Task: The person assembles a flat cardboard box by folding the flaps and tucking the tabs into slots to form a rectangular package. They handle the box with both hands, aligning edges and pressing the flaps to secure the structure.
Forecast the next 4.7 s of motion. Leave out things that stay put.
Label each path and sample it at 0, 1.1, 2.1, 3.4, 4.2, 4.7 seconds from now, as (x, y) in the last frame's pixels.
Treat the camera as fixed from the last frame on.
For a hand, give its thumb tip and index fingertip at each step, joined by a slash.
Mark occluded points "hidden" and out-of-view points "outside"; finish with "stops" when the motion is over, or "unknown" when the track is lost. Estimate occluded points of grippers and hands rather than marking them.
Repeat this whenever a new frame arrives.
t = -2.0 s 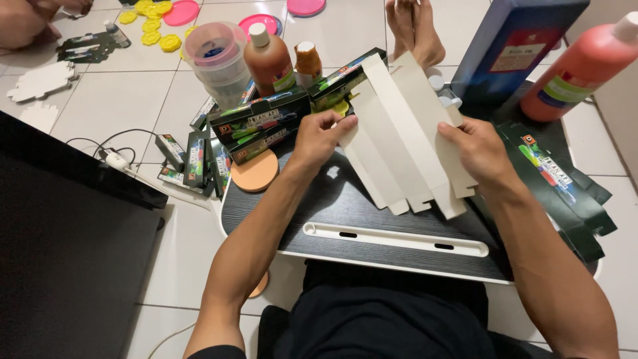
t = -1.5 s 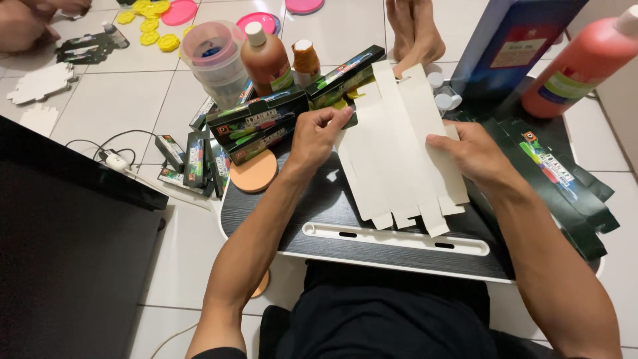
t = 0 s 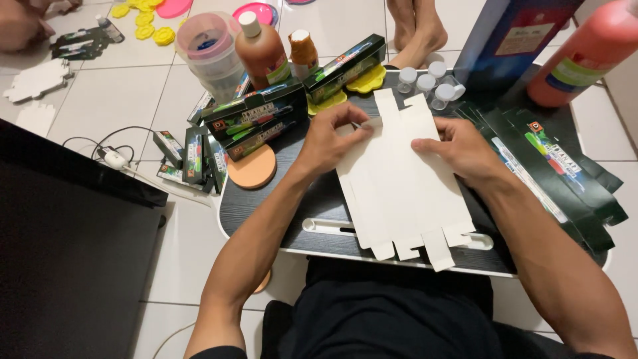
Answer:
flat cardboard box blank, white inside: (404, 182) (409, 180) (404, 182) (395, 197) (396, 194) (394, 201)
left hand: (372, 130)/(369, 119) (378, 133)/(375, 126) (371, 131)/(364, 138) (372, 138)/(374, 135) (397, 136)/(391, 138) (390, 146)/(385, 149)
right hand: (410, 146)/(411, 135) (410, 144)/(409, 135) (411, 142)/(410, 130) (400, 140)/(404, 136) (408, 130)/(414, 136) (402, 142)/(412, 148)

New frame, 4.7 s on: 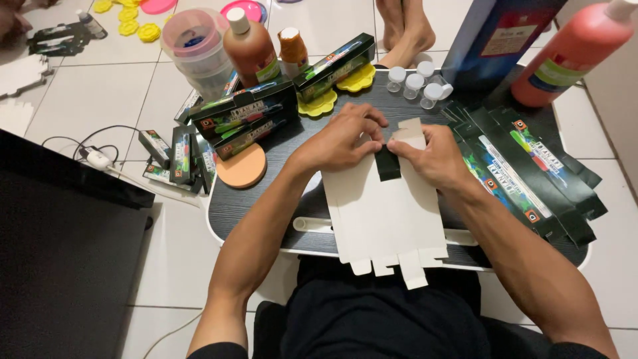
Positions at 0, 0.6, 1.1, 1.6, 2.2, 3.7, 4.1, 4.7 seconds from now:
flat cardboard box blank, white inside: (385, 201) (387, 200) (385, 190) (380, 191) (379, 194) (376, 196) (378, 199) (370, 198)
left hand: (380, 146)/(375, 149) (384, 143)/(378, 144) (396, 168)/(393, 135) (395, 160)/(396, 132) (387, 119)/(387, 121) (392, 132)/(383, 131) (387, 134)/(376, 136) (388, 138)/(378, 136)
right hand: (392, 142)/(402, 148) (396, 138)/(404, 145) (400, 128)/(410, 135) (401, 128)/(408, 136) (396, 127)/(402, 140) (400, 133)/(396, 126) (402, 130)/(400, 128) (396, 133)/(397, 136)

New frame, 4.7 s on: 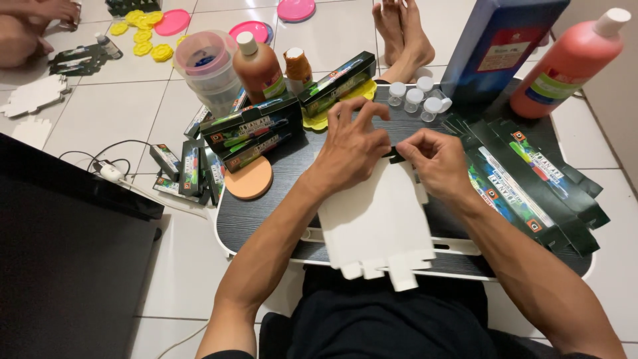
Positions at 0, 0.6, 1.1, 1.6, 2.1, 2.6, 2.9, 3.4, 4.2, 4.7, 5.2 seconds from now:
flat cardboard box blank, white inside: (374, 207) (378, 200) (376, 174) (376, 161) (412, 100) (390, 210) (364, 196) (357, 203) (374, 202) (379, 199) (378, 195)
left hand: (390, 149)/(381, 148) (397, 150)/(402, 121) (362, 124)/(345, 77) (371, 135)/(362, 115) (341, 96)/(340, 103) (371, 155)/(368, 151) (387, 153)/(379, 144) (385, 152)/(376, 156) (383, 154)/(389, 104) (360, 133)/(359, 86) (378, 142)/(372, 135)
right hand: (398, 144)/(399, 147) (410, 136)/(411, 138) (418, 128)/(420, 127) (415, 129)/(421, 125) (549, 97)/(547, 76) (400, 173)/(391, 162) (389, 164)/(388, 155) (388, 152)/(391, 149) (399, 149)/(399, 148) (398, 155)/(402, 147) (403, 144)/(403, 139)

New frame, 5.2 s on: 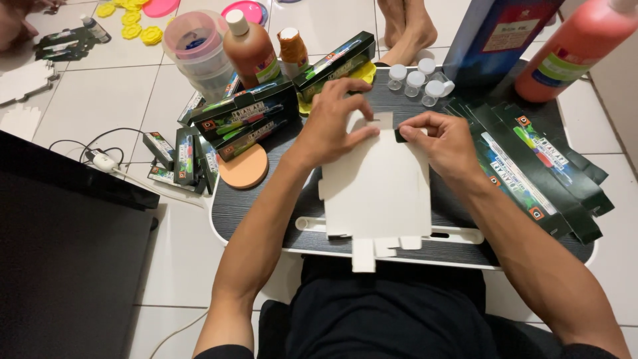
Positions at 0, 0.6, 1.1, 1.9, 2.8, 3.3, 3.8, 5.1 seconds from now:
flat cardboard box blank, white inside: (376, 183) (385, 188) (378, 194) (378, 192) (385, 181) (394, 189) (397, 191) (398, 202)
left hand: (377, 128)/(370, 120) (384, 134)/(375, 133) (388, 143)/(378, 145) (384, 138)/(379, 139) (376, 124)/(372, 77) (377, 133)/(378, 117) (380, 129)/(381, 114) (385, 146)/(385, 128)
right hand: (402, 130)/(403, 125) (405, 125)/(406, 118) (395, 145)/(393, 138) (397, 137)/(400, 139) (407, 131)/(404, 129) (395, 136)/(397, 123) (397, 136)/(388, 131) (394, 149)/(393, 145)

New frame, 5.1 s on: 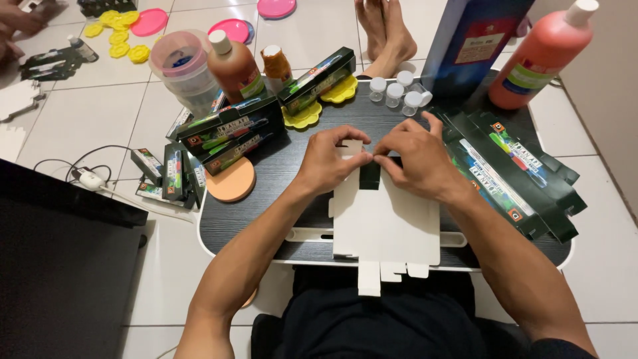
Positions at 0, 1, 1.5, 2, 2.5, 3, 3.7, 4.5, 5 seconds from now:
flat cardboard box blank, white inside: (385, 209) (387, 193) (390, 190) (390, 190) (407, 201) (404, 205) (402, 208) (396, 210) (392, 199)
left hand: (370, 155)/(368, 138) (375, 162)/(365, 142) (376, 173)/(372, 96) (354, 140)/(351, 122) (369, 136)/(369, 147) (368, 153)/(364, 157) (367, 154)/(367, 153) (367, 151)/(363, 153) (357, 133)/(358, 137)
right hand: (379, 158)/(377, 154) (382, 140)/(383, 139) (383, 137)/(383, 136) (371, 184)/(372, 129) (389, 130)/(390, 130) (387, 129)/(389, 133) (381, 134)/(381, 137) (379, 134)/(382, 137) (383, 131)/(376, 125)

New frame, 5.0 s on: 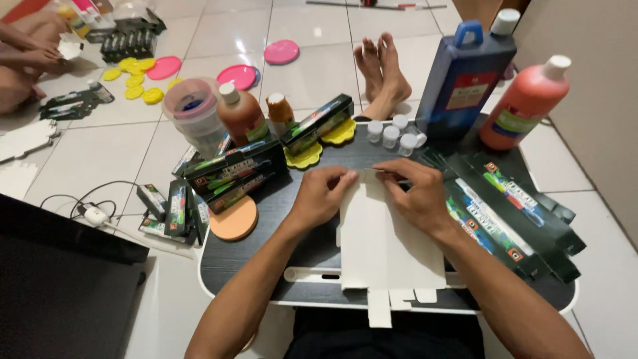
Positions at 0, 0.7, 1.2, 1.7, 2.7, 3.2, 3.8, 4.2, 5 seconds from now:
flat cardboard box blank, white inside: (390, 237) (386, 247) (390, 256) (386, 248) (396, 152) (393, 157) (390, 168) (385, 216) (386, 232)
left hand: (355, 173)/(356, 177) (366, 179)/(367, 171) (367, 188)/(367, 182) (359, 179)/(359, 164) (323, 150)/(329, 150) (330, 150)/(332, 154) (334, 162)/(322, 144) (332, 168)/(336, 151) (364, 180)/(363, 162)
right hand: (380, 172)/(373, 167) (377, 179)/(371, 174) (373, 185)/(370, 184) (379, 177)/(377, 176) (472, 137)/(480, 134) (467, 139)/(473, 136) (457, 137)/(464, 135) (421, 156)/(420, 146) (387, 176)/(388, 170)

